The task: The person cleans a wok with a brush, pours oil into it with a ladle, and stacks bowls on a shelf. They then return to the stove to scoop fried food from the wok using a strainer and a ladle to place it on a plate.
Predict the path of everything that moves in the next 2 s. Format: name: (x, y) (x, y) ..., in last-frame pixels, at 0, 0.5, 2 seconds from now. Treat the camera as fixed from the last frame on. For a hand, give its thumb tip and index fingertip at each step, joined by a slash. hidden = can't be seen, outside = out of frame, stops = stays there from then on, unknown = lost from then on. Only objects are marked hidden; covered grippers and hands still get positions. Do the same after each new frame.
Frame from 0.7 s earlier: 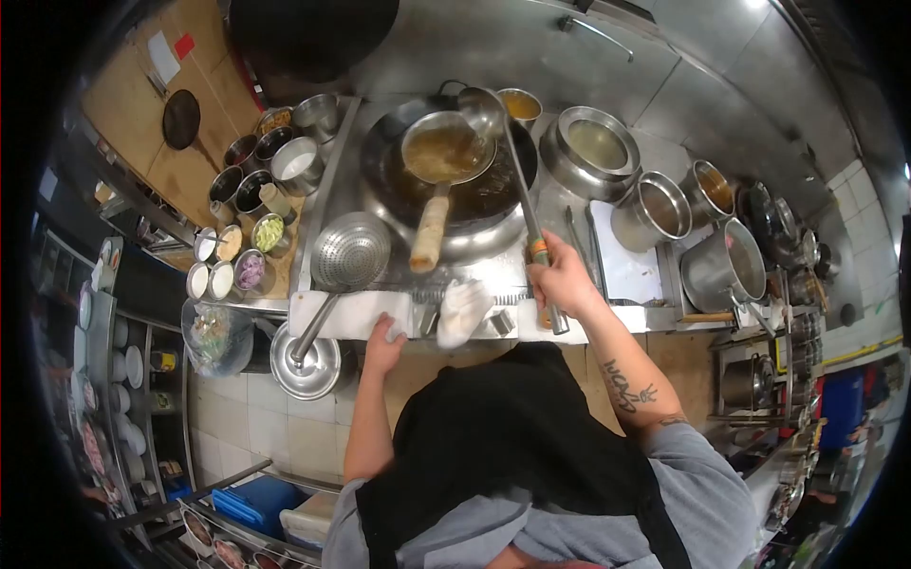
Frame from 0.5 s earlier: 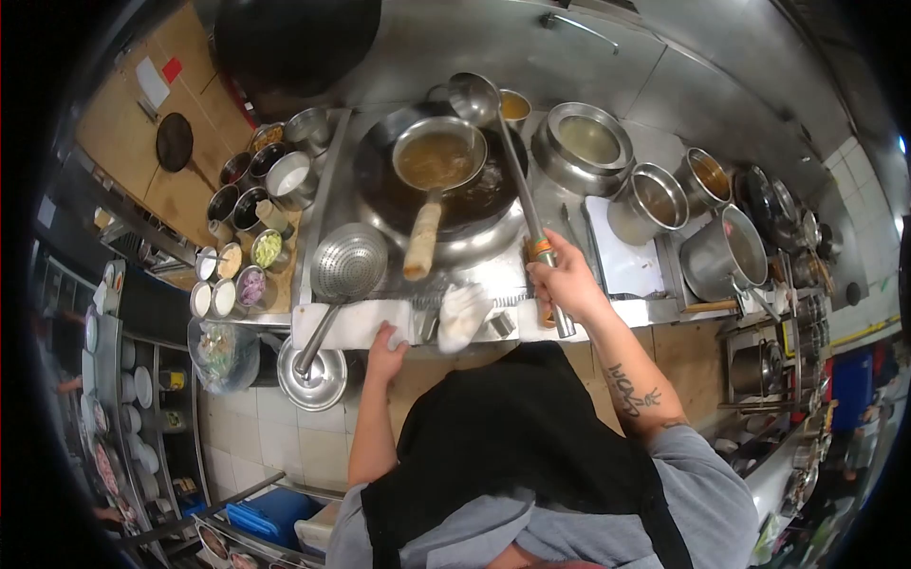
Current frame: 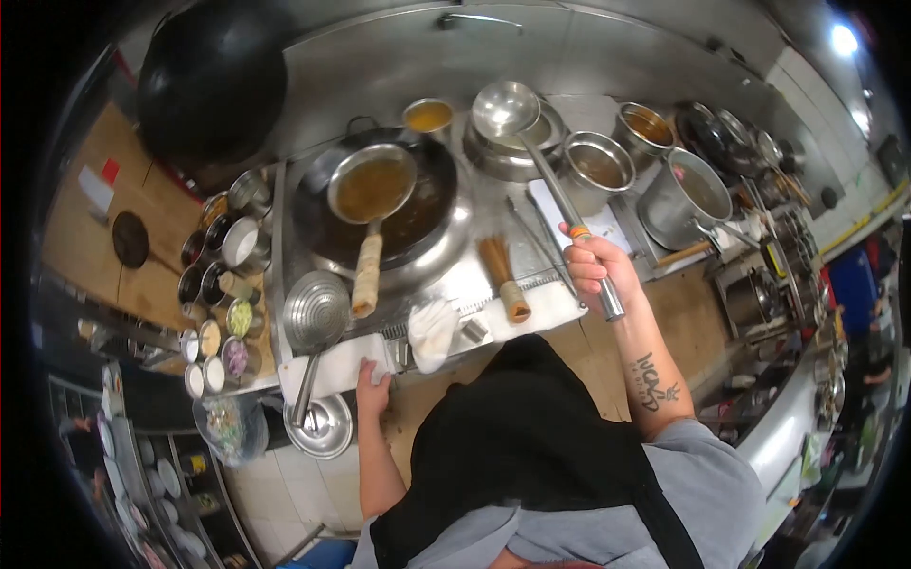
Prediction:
long-handled steel ladle: (548, 178) (630, 201) (650, 144)
left hand: (387, 376)/(374, 363) (368, 380)/(363, 374) (430, 444)/(432, 446)
right hand: (584, 239)/(569, 228) (642, 222)/(643, 227) (682, 136)/(687, 142)

